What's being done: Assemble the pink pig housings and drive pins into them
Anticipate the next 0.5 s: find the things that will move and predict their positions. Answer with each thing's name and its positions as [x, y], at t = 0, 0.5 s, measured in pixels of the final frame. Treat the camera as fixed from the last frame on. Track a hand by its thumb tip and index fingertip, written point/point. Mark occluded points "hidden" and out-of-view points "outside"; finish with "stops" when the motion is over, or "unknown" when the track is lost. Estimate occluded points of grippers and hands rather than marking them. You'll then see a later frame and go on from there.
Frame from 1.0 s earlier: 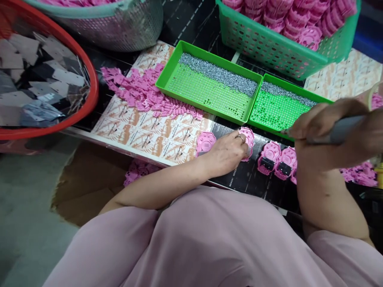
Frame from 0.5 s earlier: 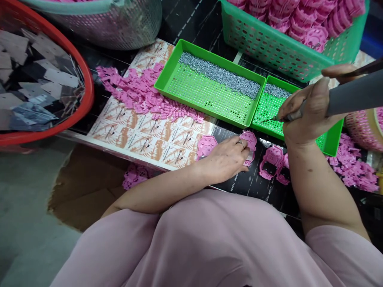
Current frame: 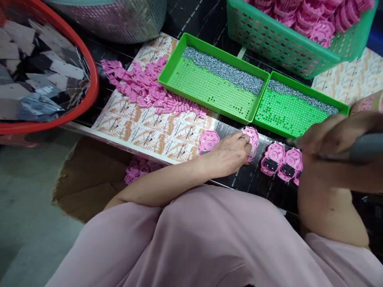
grey electric screwdriver: [359, 148] [334, 168]
right hand: outside/[342, 149] [319, 162]/[322, 148]

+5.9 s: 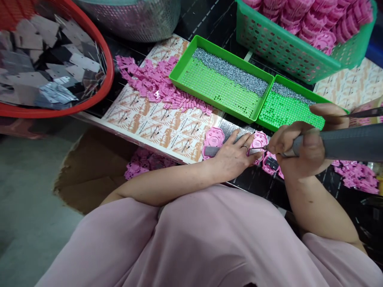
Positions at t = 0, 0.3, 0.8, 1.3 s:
grey electric screwdriver: [341, 144] [329, 139] [359, 141] [367, 178]
left hand: [252, 160]/[261, 152] [254, 159]/[259, 152] [255, 162]/[260, 154] [254, 153]/[246, 151]
right hand: [308, 136]/[291, 151] [275, 138]/[284, 120] [321, 128]/[329, 115] outside

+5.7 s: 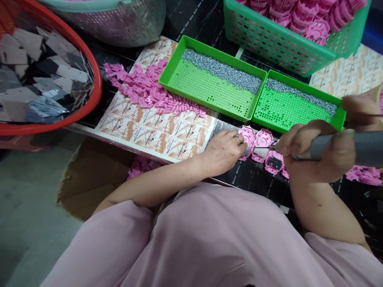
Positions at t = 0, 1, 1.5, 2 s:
grey electric screwdriver: [344, 148] [343, 154] [350, 169] [358, 180]
left hand: [243, 151]/[242, 148] [243, 153]/[242, 149] [253, 155]/[249, 149] [254, 153]/[248, 152]
right hand: [346, 135]/[302, 152] [332, 143]/[305, 152] [357, 167]/[351, 167] [354, 178]/[342, 167]

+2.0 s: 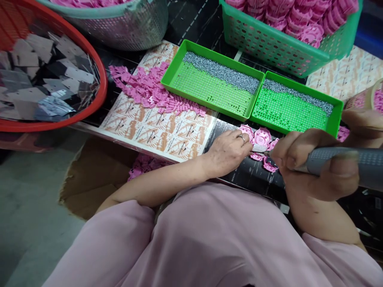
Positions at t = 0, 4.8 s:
grey electric screwdriver: [341, 163] [327, 148]
left hand: [252, 150]/[246, 150] [242, 150]/[239, 147]
right hand: [339, 162]/[327, 152] [296, 146]/[309, 112]

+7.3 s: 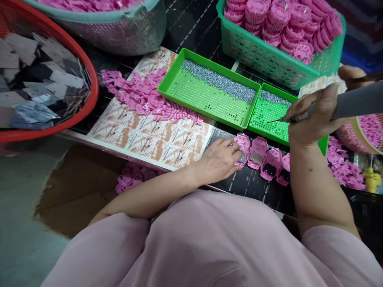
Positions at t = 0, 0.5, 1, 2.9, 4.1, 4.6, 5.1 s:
grey electric screwdriver: [350, 103] [341, 121] [329, 142] outside stops
pink pig housing with grey plate: [241, 149] [241, 149] [240, 151] [192, 156] stops
left hand: [242, 168]/[239, 155] [241, 168]/[239, 155] [240, 166]/[244, 156] [259, 180]/[277, 169] [202, 189]/[210, 173] [208, 188]/[217, 174] [206, 184]/[214, 172]

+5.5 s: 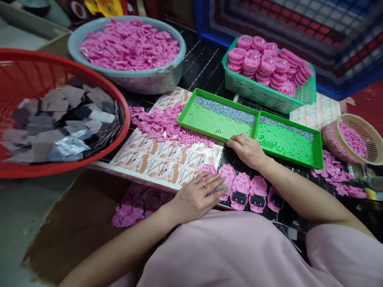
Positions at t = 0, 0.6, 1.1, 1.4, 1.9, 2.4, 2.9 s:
right hand: [231, 146]/[226, 143] [244, 145]/[238, 143] [246, 144]/[243, 140] [238, 155]/[236, 149] [206, 163]/[211, 163] [203, 164]/[205, 159] [233, 142]/[231, 141]

